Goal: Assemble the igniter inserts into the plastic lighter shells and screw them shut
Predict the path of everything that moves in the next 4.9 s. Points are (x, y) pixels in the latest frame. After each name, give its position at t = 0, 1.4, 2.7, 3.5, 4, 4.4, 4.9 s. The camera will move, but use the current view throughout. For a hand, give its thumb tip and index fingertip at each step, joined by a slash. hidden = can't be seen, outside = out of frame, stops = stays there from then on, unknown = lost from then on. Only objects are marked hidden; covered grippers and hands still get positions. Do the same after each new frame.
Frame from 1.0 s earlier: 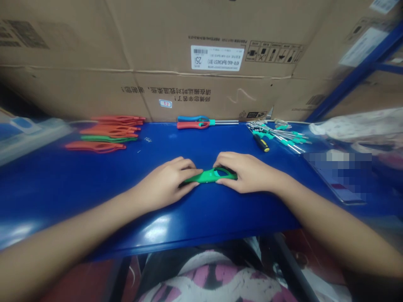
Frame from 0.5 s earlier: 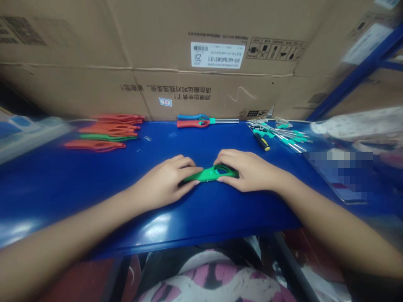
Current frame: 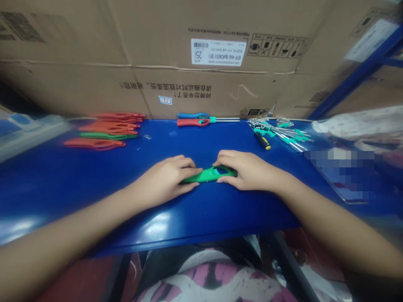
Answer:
green utility lighter: (210, 174) (208, 158) (206, 175) (206, 165) (201, 157) (198, 152) (202, 158)
left hand: (196, 183)/(204, 174) (192, 166)/(196, 157) (200, 187)/(206, 177) (196, 175)/(201, 167) (191, 166)/(192, 159) (189, 161)/(190, 156) (192, 167)/(193, 160)
right hand: (219, 179)/(215, 170) (221, 163)/(222, 160) (217, 178)/(212, 175) (217, 173)/(223, 168) (225, 160)/(222, 146) (241, 146)/(236, 138) (226, 157)/(218, 153)

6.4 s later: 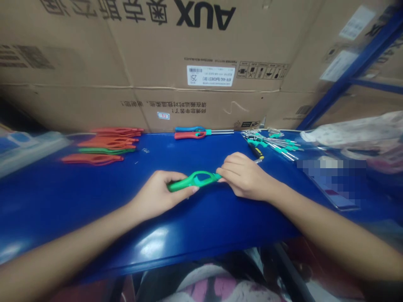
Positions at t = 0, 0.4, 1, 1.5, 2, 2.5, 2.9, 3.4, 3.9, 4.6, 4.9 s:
green utility lighter: (196, 180) (195, 182) (204, 176) (203, 181) (206, 180) (198, 186) (196, 187) (209, 188) (216, 188) stops
black and yellow screwdriver: (256, 151) (256, 151) (256, 151) (250, 144) (245, 138) (150, 153) (122, 157) (175, 141) (223, 156) stops
small metal screw: hidden hidden hidden hidden hidden hidden (114, 170) (156, 164) (198, 187) stops
left hand: (198, 189)/(191, 193) (197, 191)/(191, 192) (195, 186)/(198, 173) (189, 188)/(191, 178) (188, 189)/(192, 180) (188, 195)/(193, 189) (186, 196)/(194, 190) (191, 200)/(197, 192) (205, 202)/(205, 182) (202, 191)/(205, 191) (202, 192)/(205, 192)
right hand: (219, 177)/(217, 175) (218, 181)/(216, 181) (226, 171)/(227, 169) (244, 155)/(250, 147) (242, 143)/(240, 137) (164, 156)/(163, 149) (137, 160)/(136, 153) (196, 128)/(197, 131) (234, 134)/(229, 146) (234, 133)/(228, 146) (237, 131)/(230, 146)

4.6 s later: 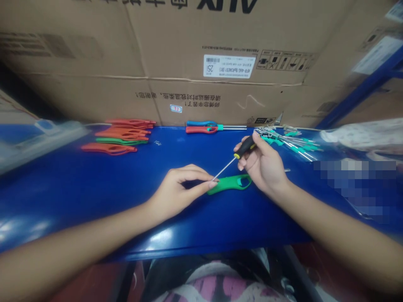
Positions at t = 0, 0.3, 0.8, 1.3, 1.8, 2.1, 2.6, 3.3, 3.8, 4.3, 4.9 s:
black and yellow screwdriver: (242, 149) (243, 149) (245, 159) (240, 164) (240, 157) (240, 158) (238, 160) (230, 156) (216, 156) (227, 161) (225, 159)
small metal screw: (212, 182) (212, 183) (214, 193) (214, 194) (210, 183) (211, 184) (210, 184) (210, 183) hidden hidden hidden
left hand: (216, 185)/(219, 186) (216, 187)/(219, 187) (215, 195)/(218, 197) (217, 199)/(218, 198) (213, 196)/(219, 179) (211, 194)/(219, 180) (212, 193)/(219, 181) (212, 194)/(218, 181) (215, 198)/(218, 185) (215, 198)/(220, 182) (215, 197)/(222, 181)
right hand: (254, 127)/(245, 141) (258, 125)/(247, 141) (247, 155)/(244, 142) (233, 182)/(245, 143) (230, 170)/(244, 135) (231, 171)/(245, 137) (228, 175)/(241, 139) (224, 172)/(228, 136) (213, 161)/(206, 141) (226, 157)/(216, 136) (225, 159)/(214, 139)

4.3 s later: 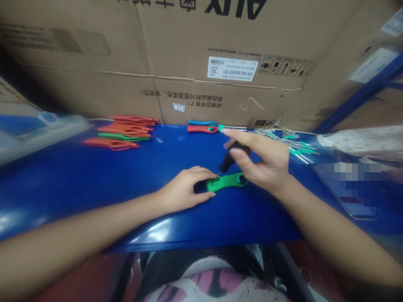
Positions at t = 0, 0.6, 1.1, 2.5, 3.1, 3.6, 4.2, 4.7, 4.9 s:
black and yellow screwdriver: (230, 158) (227, 155) (224, 154) (226, 154) (229, 158) (226, 154) (226, 158) (223, 151) (227, 155)
right hand: (228, 154)/(220, 134) (227, 156)/(218, 137) (229, 153)/(215, 134) (234, 150)/(216, 131) (227, 156)/(217, 142) (231, 146)/(214, 135) (226, 155)/(215, 139) (224, 151)/(215, 127) (224, 155)/(217, 136)

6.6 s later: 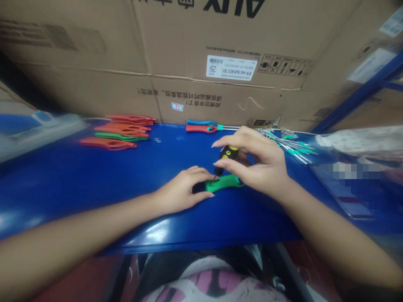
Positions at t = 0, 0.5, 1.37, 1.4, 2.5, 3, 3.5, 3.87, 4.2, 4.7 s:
right hand: (220, 162)/(211, 146) (224, 166)/(209, 149) (221, 164)/(209, 147) (221, 165)/(210, 145) (222, 163)/(214, 153) (217, 166)/(209, 148) (223, 163)/(207, 142) (223, 161)/(205, 143) (226, 161)/(206, 139) (223, 163)/(209, 150)

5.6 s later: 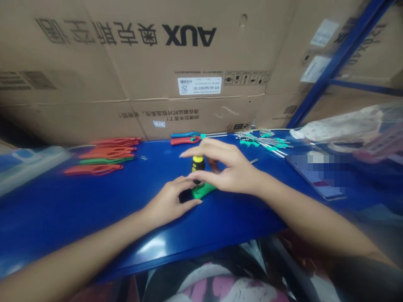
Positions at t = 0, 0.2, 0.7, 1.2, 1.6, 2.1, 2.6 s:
green utility lighter: (207, 188) (208, 188) (210, 182) (210, 177) (202, 160) (190, 137) (192, 137)
black and yellow screwdriver: (198, 166) (203, 160) (251, 133) (247, 146) stops
left hand: (201, 201)/(202, 189) (202, 200)/(204, 187) (196, 195)/(201, 178) (198, 183)/(202, 175) (192, 165)/(195, 160) (180, 141)/(182, 138) (183, 139)/(183, 136)
right hand: (192, 172)/(184, 158) (192, 162)/(192, 151) (242, 135)/(244, 133) (251, 153)/(245, 151) (253, 152)/(248, 149) (251, 152)/(247, 149) (248, 151)/(246, 150)

